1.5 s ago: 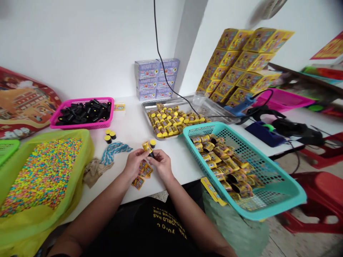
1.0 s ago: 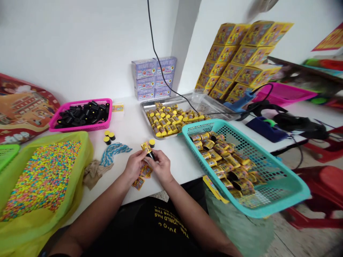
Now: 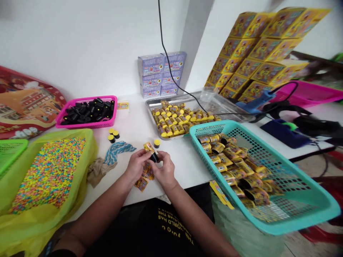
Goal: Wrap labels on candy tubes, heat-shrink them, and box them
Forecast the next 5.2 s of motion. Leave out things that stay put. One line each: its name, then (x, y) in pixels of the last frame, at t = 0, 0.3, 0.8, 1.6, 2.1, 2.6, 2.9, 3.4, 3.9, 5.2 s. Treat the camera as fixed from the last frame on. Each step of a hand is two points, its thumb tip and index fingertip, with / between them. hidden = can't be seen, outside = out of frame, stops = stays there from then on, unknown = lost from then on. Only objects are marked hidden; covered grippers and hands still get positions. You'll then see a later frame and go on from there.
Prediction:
right hand: (150, 160)/(157, 153) (152, 158)/(153, 155) (150, 160)/(153, 154) (152, 162)/(150, 157) (151, 161)/(151, 157) (151, 160)/(153, 155) (150, 159)/(154, 149) (151, 160)/(153, 152) (152, 160)/(156, 150) (153, 158)/(154, 154)

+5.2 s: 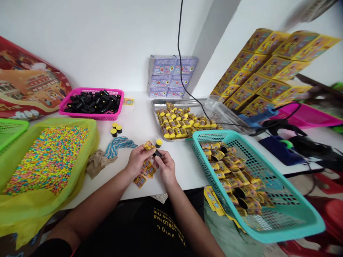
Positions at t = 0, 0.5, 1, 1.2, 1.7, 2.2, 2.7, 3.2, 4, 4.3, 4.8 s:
right hand: (156, 156)/(157, 152) (159, 155)/(156, 154) (155, 155)/(156, 155) (156, 155)/(156, 153) (159, 153)/(156, 156) (161, 152)/(156, 157) (151, 156)/(153, 155) (153, 157)/(153, 158) (151, 157)/(153, 156) (151, 157)/(153, 156) (154, 156)/(154, 158)

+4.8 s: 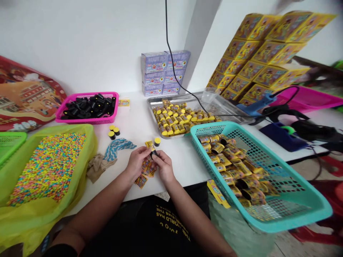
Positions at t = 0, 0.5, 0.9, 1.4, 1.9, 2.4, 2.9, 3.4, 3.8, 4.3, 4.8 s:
yellow printed sleeve label: (150, 146) (150, 147) (151, 147) (149, 148) (150, 148) (152, 146) (148, 148) (149, 150) (149, 149) (154, 150) (154, 153)
left hand: (152, 148)/(150, 153) (155, 152)/(153, 152) (152, 149)/(152, 151) (153, 151)/(151, 151) (150, 146)/(152, 150) (151, 147)/(153, 149) (149, 149)/(148, 151) (149, 149)/(152, 151) (149, 150)/(154, 152) (154, 152)/(156, 152) (156, 155)/(156, 152)
right hand: (153, 155)/(153, 157) (152, 155)/(152, 157) (148, 161)/(152, 146) (150, 159)/(152, 147) (149, 158)/(151, 148) (151, 158)/(153, 146) (150, 158)/(149, 148) (151, 159)/(153, 148) (153, 160)/(150, 150) (155, 159)/(154, 149) (150, 161)/(151, 150)

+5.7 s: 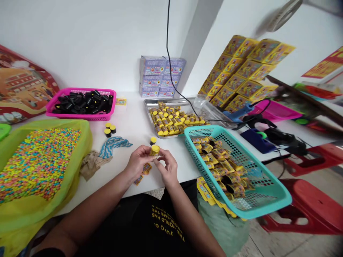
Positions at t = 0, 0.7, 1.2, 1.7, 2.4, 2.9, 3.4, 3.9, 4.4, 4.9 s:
black candy tube with yellow cap: (155, 150) (151, 157) (166, 158) (200, 168) (249, 183) stops
yellow printed sleeve label: (154, 152) (151, 160) (166, 161) (201, 170) (249, 183) stops
left hand: (156, 157)/(153, 152) (151, 149)/(148, 152) (151, 148)/(155, 151) (145, 145)/(143, 148) (113, 147)/(114, 148) (136, 154)/(133, 154) (137, 152)/(135, 152) (133, 148)/(130, 154) (130, 145)/(128, 152) (134, 148)/(127, 150)
right hand: (154, 159)/(156, 149) (150, 159)/(151, 153) (164, 161)/(167, 153) unknown

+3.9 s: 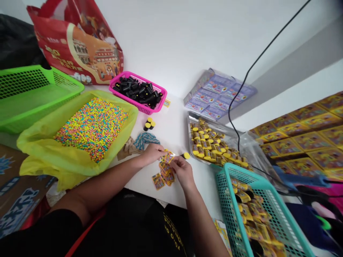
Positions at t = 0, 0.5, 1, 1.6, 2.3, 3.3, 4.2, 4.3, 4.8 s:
black candy tube with yellow cap: (152, 125) (152, 125) (152, 125) (176, 153) (176, 155) (174, 160) stops
yellow printed sleeve label: (168, 153) (164, 149) (163, 150) (166, 157) (167, 157) (166, 162) (168, 162) (168, 162) (168, 159)
left hand: (169, 152)/(163, 156) (165, 147)/(160, 152) (168, 152)/(159, 150) (171, 159)/(164, 156) (173, 159)/(169, 156) (174, 158)/(168, 158) (175, 159)/(170, 159) (175, 159)/(170, 159) (174, 154)/(169, 157)
right hand: (169, 160)/(172, 162) (172, 158)/(174, 161) (150, 127)/(153, 122) (178, 153)/(178, 152) (176, 153)/(178, 152) (172, 164)/(175, 159) (174, 164)/(176, 160) (173, 164)/(175, 160) (171, 163)/(172, 157)

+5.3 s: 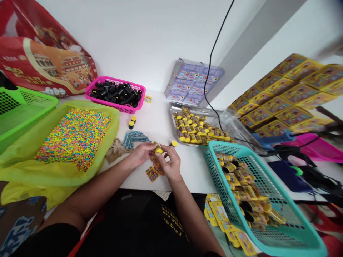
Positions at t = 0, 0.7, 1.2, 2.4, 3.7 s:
left hand: (158, 144)/(157, 147) (157, 142)/(158, 147) (157, 144)/(157, 145) (158, 146)/(160, 145) (159, 149)/(152, 154)
right hand: (157, 153)/(157, 146) (158, 153)/(154, 146) (160, 152)/(159, 146) (163, 151)/(159, 150) (269, 197)/(276, 206)

